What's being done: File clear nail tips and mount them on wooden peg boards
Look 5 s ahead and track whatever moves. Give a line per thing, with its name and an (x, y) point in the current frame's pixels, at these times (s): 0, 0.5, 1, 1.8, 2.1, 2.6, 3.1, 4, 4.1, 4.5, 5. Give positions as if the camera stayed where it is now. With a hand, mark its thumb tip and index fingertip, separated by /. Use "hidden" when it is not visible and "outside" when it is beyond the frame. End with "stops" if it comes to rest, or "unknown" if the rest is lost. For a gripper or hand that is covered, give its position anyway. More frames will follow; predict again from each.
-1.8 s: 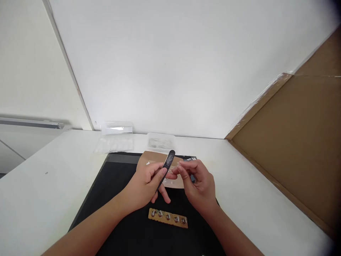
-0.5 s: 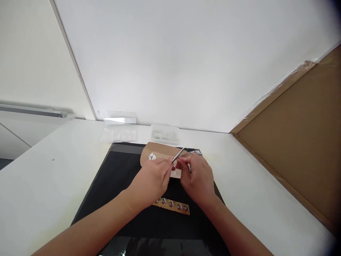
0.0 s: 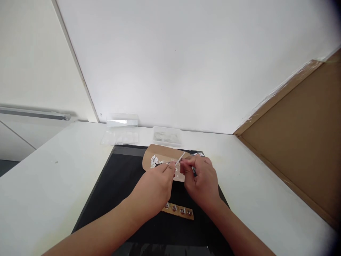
black nail file: (176, 163) (176, 163) (175, 162) (138, 161) (126, 161) stops
clear nail tip: (180, 162) (177, 164) (177, 163) (175, 166) (174, 164) (176, 170) (170, 182) (168, 191) (168, 191) (161, 201) (160, 202)
left hand: (171, 173)/(178, 169) (167, 175)/(176, 162) (167, 173)/(175, 162) (142, 146)/(138, 137) (176, 166)/(177, 164) (177, 165)/(176, 169) (172, 178)/(170, 182) (160, 169)/(155, 187) (156, 164)/(152, 184) (156, 168)/(150, 187) (154, 165)/(152, 183)
right hand: (185, 158)/(185, 164) (183, 160)/(183, 167) (180, 160)/(181, 167) (181, 161)/(182, 165) (177, 165)/(179, 168) (176, 171)/(181, 175) (167, 185)/(177, 188) (163, 205)/(171, 187) (164, 207)/(171, 187) (154, 215)/(166, 197) (154, 214)/(167, 200)

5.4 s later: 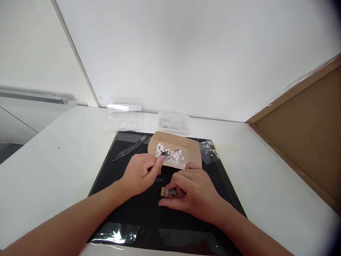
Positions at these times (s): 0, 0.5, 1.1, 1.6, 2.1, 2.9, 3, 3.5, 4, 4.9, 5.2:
clear nail tip: (158, 180) (158, 180) (158, 180) (158, 180) (158, 180) (158, 180) (158, 180) (160, 180) (167, 174) (179, 163) (183, 158)
left hand: (163, 159)/(159, 176) (164, 161)/(156, 178) (163, 161)/(156, 176) (164, 161)/(155, 177) (163, 161)/(152, 176) (161, 170)/(152, 176) (160, 177)/(154, 178) (156, 180)/(158, 179) (164, 175)/(162, 176) (160, 153)/(154, 159) (137, 144)/(131, 144)
right hand: (160, 204)/(174, 191) (159, 203)/(174, 189) (160, 201)/(174, 188) (160, 202)/(173, 189) (160, 204)/(173, 190) (162, 212)/(169, 185) (164, 205)/(170, 182) (178, 177)/(179, 171) (180, 172)/(179, 168) (183, 165)/(179, 163) (187, 158)/(186, 161)

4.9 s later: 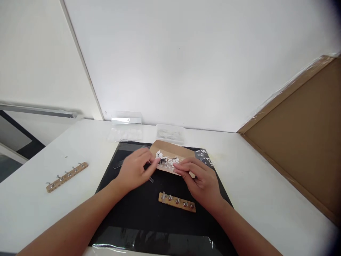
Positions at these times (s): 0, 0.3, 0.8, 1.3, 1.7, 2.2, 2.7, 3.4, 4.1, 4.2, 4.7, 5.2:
black nail file: (126, 160) (134, 154) (131, 154) (158, 147) (179, 156) (174, 156) (169, 157) (171, 157) stops
clear nail tip: (174, 168) (178, 164) (177, 163) (182, 159) (187, 156) (179, 155) (174, 159) (176, 156) (179, 154) (178, 153) (177, 156) (177, 158)
left hand: (157, 160)/(153, 165) (137, 153)/(132, 153) (133, 152)/(132, 155) (155, 146)/(153, 152) (175, 160)/(176, 161) (175, 160)/(179, 163) (172, 159)/(174, 168) (172, 159)/(171, 170) (172, 160)/(171, 171) (172, 160)/(171, 172) (172, 161)/(173, 170) (170, 163)/(175, 158)
right hand: (177, 169)/(173, 167) (181, 164)/(180, 166) (181, 164)/(179, 166) (185, 160)/(183, 162) (190, 157)/(190, 161) (183, 154)/(184, 159) (180, 155)/(182, 162) (181, 154)/(182, 160) stops

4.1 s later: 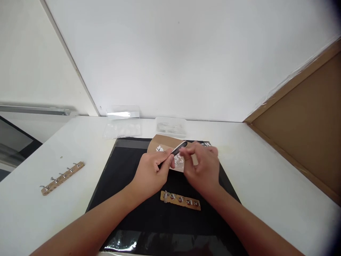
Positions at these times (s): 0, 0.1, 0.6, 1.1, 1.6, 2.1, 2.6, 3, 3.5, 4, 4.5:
black nail file: (173, 154) (172, 156) (172, 155) (173, 156) (173, 153) (174, 151) (174, 151) (146, 141) (141, 144) (132, 153) (132, 153)
clear nail tip: (180, 150) (179, 150) (178, 153) (178, 155) (178, 152) (179, 152) (180, 151) (181, 151) (179, 153) (177, 160) (177, 164)
left hand: (172, 158)/(172, 170) (172, 158)/(172, 170) (172, 159)/(174, 169) (171, 161)/(176, 155) (167, 162)/(175, 150) (167, 163)/(175, 150) (167, 162)/(174, 150) (150, 145)/(149, 137) (145, 142)/(141, 148) (158, 152)/(159, 153) (173, 165)/(181, 165)
right hand: (181, 152)/(184, 159) (183, 150)/(185, 156) (183, 150)/(184, 157) (183, 150)/(186, 157) (183, 150)/(185, 157) (184, 150)/(186, 157) (183, 149)/(185, 156) (183, 151)/(184, 156) (181, 154)/(183, 156) (179, 158)/(185, 162) (184, 162)/(189, 172)

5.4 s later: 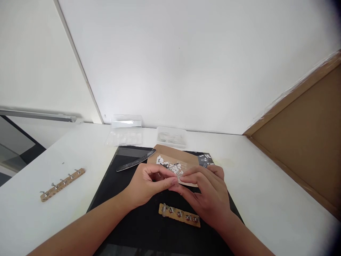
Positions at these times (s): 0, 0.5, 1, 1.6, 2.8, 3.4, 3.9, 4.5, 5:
clear nail tip: (178, 181) (179, 185) (174, 209) (172, 211) stops
left hand: (177, 180)/(177, 178) (176, 179)/(176, 183) (155, 159)/(160, 169) (154, 159)/(159, 169) (158, 161)/(158, 174) stops
right hand: (174, 182)/(185, 182) (172, 191)/(181, 183) (171, 225)/(178, 206) (169, 223)/(172, 208) (171, 220)/(175, 207) (172, 222)/(176, 209) (173, 226)/(175, 208) (173, 228)/(174, 206) (172, 222)/(174, 209)

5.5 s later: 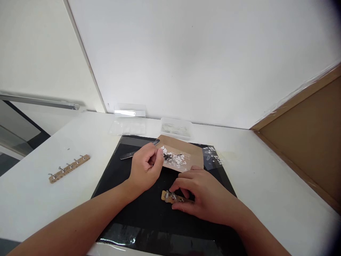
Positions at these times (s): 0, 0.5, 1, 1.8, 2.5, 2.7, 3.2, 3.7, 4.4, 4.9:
left hand: (162, 149)/(162, 162) (162, 149)/(162, 162) (161, 149)/(162, 162) (164, 159)/(171, 158) (160, 156)/(164, 156) (160, 156)/(163, 154) (160, 158)/(165, 154) (159, 157)/(164, 154) (150, 176)/(150, 173) (151, 173)/(152, 175)
right hand: (175, 206)/(175, 196) (174, 208)/(171, 195) (174, 215)/(170, 189) (185, 182)/(181, 189) (180, 199)/(178, 202) (180, 200)/(178, 203) (179, 202)/(179, 206) (183, 204)/(176, 206) (190, 172)/(190, 179) (188, 170)/(187, 175)

